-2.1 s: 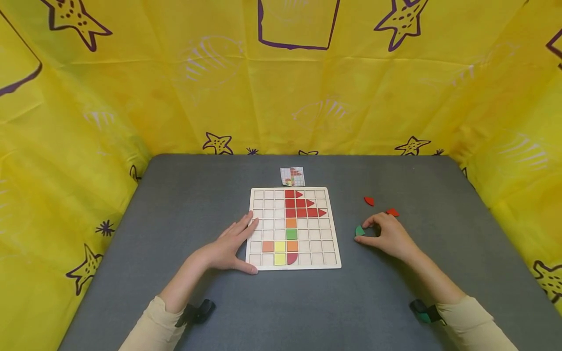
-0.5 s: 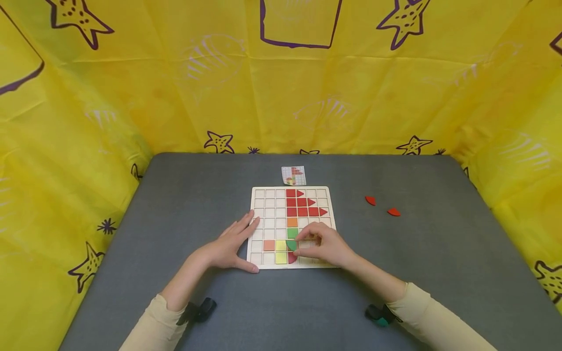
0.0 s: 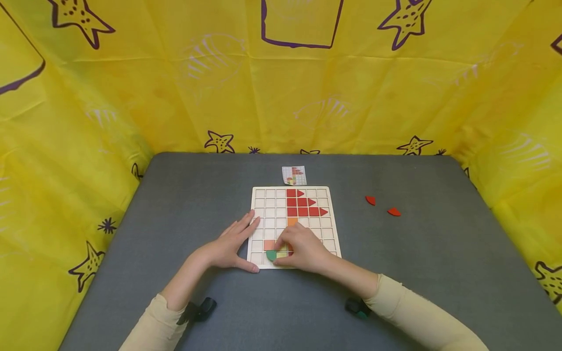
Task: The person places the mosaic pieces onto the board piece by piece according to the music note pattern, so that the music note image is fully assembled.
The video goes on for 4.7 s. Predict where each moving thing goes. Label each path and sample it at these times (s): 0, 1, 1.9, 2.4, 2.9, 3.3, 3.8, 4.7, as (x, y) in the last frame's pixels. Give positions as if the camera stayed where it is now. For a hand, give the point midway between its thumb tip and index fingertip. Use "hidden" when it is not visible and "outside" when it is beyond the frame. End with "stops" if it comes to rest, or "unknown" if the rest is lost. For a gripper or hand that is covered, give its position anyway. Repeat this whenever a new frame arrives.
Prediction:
red quarter-circle mosaic piece: (394, 212) (394, 212) (394, 212) (394, 212) (393, 212) (380, 212) (378, 211) (319, 222)
right hand: (271, 261) (268, 260) (329, 223) (385, 212) (392, 214) (380, 211) (379, 213) (318, 225)

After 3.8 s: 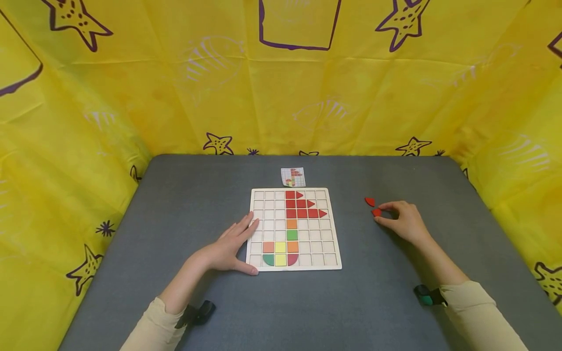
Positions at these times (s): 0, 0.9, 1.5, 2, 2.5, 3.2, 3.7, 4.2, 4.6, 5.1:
red quarter-circle mosaic piece: (377, 213) (318, 223) (284, 234) stops
red quarter-circle mosaic piece: (370, 201) (370, 201) (370, 201) (370, 201) (370, 201) (370, 201) (370, 201) (365, 205) (365, 205) (353, 207)
right hand: (378, 214) (317, 226) (280, 237) (278, 237) (293, 229) (362, 208) (374, 205) (371, 208) (368, 207) (356, 209)

